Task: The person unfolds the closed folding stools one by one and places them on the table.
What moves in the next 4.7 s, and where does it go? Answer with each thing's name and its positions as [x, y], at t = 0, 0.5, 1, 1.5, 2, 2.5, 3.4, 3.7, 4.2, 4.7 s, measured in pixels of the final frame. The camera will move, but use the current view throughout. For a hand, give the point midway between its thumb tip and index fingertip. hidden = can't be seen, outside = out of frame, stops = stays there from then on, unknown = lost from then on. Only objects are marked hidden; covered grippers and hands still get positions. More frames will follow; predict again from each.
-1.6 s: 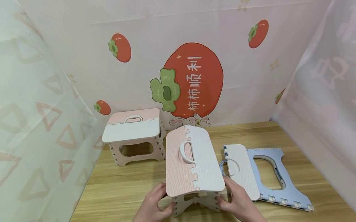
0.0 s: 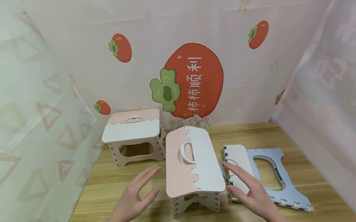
left hand: [156, 179] [162, 172] [169, 167] [175, 164] [181, 165] [181, 166] [181, 168] stops
right hand: [224, 175] [219, 172] [214, 168] [209, 165] [203, 164] [202, 165] stops

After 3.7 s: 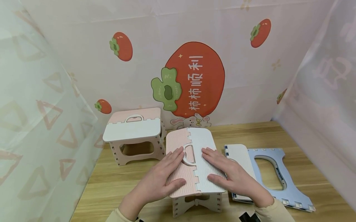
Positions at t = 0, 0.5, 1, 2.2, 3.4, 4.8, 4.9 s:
pink and white folding stool: [195, 167] [195, 168] [195, 168] [195, 167] [195, 166] [193, 158] [193, 158]
left hand: [182, 168] [182, 169] [182, 168] [182, 168] [206, 196] [195, 182] [194, 181]
right hand: [203, 166] [203, 167] [203, 167] [204, 166] [201, 145] [212, 142] [213, 142]

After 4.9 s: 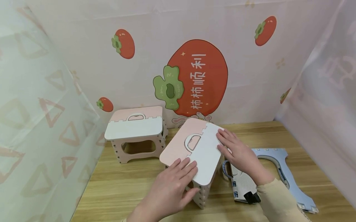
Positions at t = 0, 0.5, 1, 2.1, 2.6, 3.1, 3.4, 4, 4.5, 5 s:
pink and white folding stool: [195, 157] [196, 153] [197, 149] [201, 149] [203, 147] [201, 140] [200, 137] [198, 131] [197, 129] [195, 128]
left hand: [196, 181] [192, 171] [189, 163] [186, 160] [188, 156] [183, 144] [178, 140] [177, 134] [176, 131] [175, 130]
right hand: [215, 142] [218, 143] [219, 144] [224, 144] [227, 143] [221, 141] [218, 140] [215, 135] [214, 132] [212, 130]

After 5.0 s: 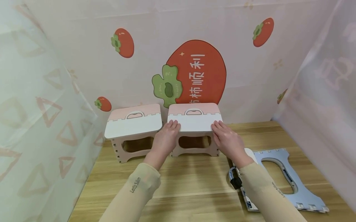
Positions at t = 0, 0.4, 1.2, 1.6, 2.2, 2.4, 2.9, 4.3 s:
pink and white folding stool: [194, 128] [192, 128] [187, 129] stops
left hand: [174, 129] [172, 130] [167, 133] [167, 133] [169, 131] [168, 130] [169, 131] [178, 162]
right hand: [210, 130] [208, 130] [203, 131] [204, 131] [206, 129] [205, 129] [204, 131] [246, 170]

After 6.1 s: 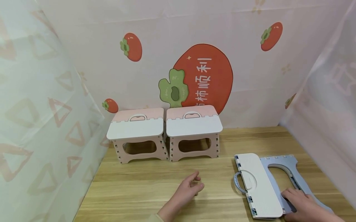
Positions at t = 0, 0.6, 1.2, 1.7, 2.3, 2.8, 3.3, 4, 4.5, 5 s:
blue and white folding stool: [274, 184] [269, 185] [261, 185] [257, 185] [255, 185] [255, 186] [255, 186] [254, 186] [253, 185] [249, 184]
left hand: [199, 179] [202, 182] [206, 183] [210, 184] [214, 187] [218, 187] [219, 187] [217, 186] [215, 182] [214, 179]
right hand: [280, 209] [275, 212] [270, 212] [266, 213] [263, 214] [263, 213] [264, 213] [264, 214] [262, 213] [259, 213]

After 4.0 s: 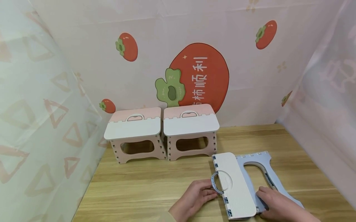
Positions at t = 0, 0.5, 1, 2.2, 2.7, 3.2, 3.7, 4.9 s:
blue and white folding stool: [249, 183] [248, 182] [244, 181] [238, 178] [237, 178] [236, 176] [238, 173] [245, 167]
left hand: [213, 183] [212, 180] [210, 177] [206, 169] [207, 166] [208, 163] [213, 160] [231, 150]
right hand: [260, 210] [258, 210] [255, 209] [248, 209] [247, 210] [246, 209] [245, 203] [249, 192]

